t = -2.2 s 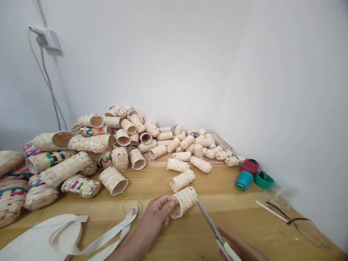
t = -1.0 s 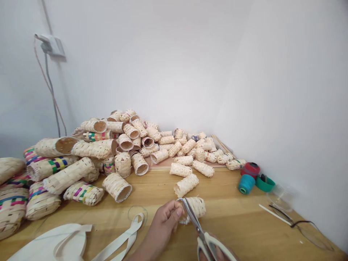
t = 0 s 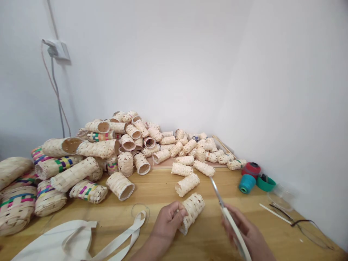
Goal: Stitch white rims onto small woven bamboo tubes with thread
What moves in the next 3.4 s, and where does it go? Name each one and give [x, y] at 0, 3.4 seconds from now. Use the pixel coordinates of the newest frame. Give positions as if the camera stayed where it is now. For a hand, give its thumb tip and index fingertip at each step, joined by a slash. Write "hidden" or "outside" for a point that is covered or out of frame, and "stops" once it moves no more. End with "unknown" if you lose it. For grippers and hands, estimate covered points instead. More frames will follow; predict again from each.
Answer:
white-handled scissors: [226, 214] [221, 199]
short woven bamboo tube with white rim: [191, 212] [186, 184]

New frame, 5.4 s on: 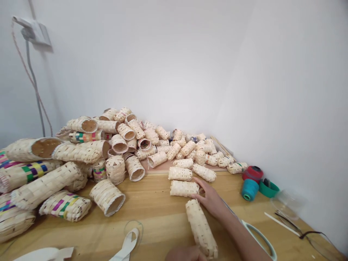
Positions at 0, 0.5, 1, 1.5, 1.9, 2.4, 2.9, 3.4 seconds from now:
short woven bamboo tube with white rim: [183, 188] [172, 188] stops
small woven bamboo tube: [189, 189] [178, 190] stops
long woven bamboo tube: hidden [205, 228] [203, 228] [197, 206] stops
needle with thin thread: hidden [134, 231] [132, 231] [133, 233] [133, 232] [133, 234] [132, 238] outside
right hand: [193, 194]/[192, 178] [196, 186]/[193, 180] [220, 242]/[213, 226] [210, 232]/[199, 224] [206, 241]/[196, 240] unknown

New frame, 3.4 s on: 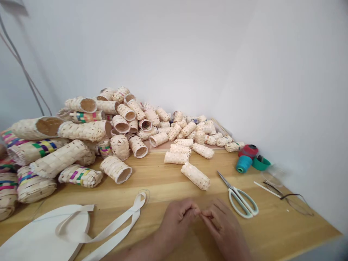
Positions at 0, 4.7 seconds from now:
needle with thin thread: [197, 212] [239, 216]
right hand: [204, 211]/[206, 222] outside/[200, 222]

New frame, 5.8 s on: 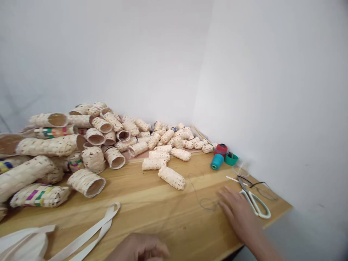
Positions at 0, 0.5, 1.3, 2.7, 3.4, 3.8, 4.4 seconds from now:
long woven bamboo tube: [172, 178] [167, 176] [154, 177] [147, 180] [142, 186] [150, 189] [163, 182]
white fabric ribbon: [94, 230] [94, 230] [94, 230] [94, 230] [94, 230] [94, 230] [88, 236]
right hand: [223, 198]/[218, 191] [166, 179]/[168, 168] [162, 164]/[156, 168] [157, 168]/[152, 169] [149, 180]/[148, 168] [159, 167]/[153, 171] [166, 163]/[159, 164]

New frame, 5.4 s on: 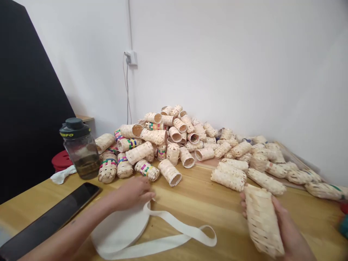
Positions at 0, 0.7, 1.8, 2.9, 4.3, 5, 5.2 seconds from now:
long woven bamboo tube: [263, 220] [253, 214] [246, 211] [256, 213] [269, 242] [271, 238] [270, 237]
white fabric ribbon: [173, 221] [175, 230] [203, 236] [240, 198] [258, 234] [258, 225] [257, 225]
left hand: [155, 193]/[147, 202] [184, 195]/[178, 196] [244, 196]/[232, 198] [238, 195]/[232, 185] [246, 202]/[254, 203] [247, 206]/[256, 202] [244, 204]/[254, 197]
right hand: [261, 195]/[247, 192] [254, 193]/[242, 190] [240, 200]/[235, 185] [256, 193]/[247, 183] [267, 219]/[248, 222] [273, 212]/[245, 197] [269, 210]/[246, 202]

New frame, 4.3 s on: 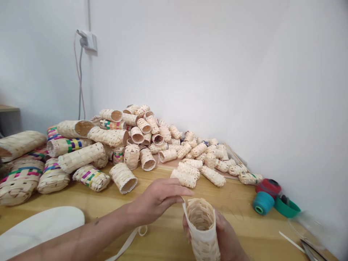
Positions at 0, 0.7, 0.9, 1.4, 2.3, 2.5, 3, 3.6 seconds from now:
long woven bamboo tube: [203, 231] [205, 227] [204, 227] [204, 226] [203, 227] [202, 226] [199, 225] [202, 224]
white fabric ribbon: [191, 228] [194, 218] [193, 218] [193, 216] [192, 218] [192, 218] [187, 215] [191, 212]
left hand: [186, 198]/[194, 198] [188, 202]/[196, 197] [187, 200]/[196, 192] [186, 196]/[190, 193] [188, 200]/[189, 200] [187, 200]/[188, 201] [186, 197]/[186, 198] [185, 195]/[182, 200]
right hand: [204, 210]/[190, 217] [208, 203]/[191, 193] [206, 202]/[191, 198] [206, 202]/[191, 197] [206, 203]/[189, 209] [206, 204]/[189, 209] [200, 201]/[187, 201] [203, 197]/[190, 205]

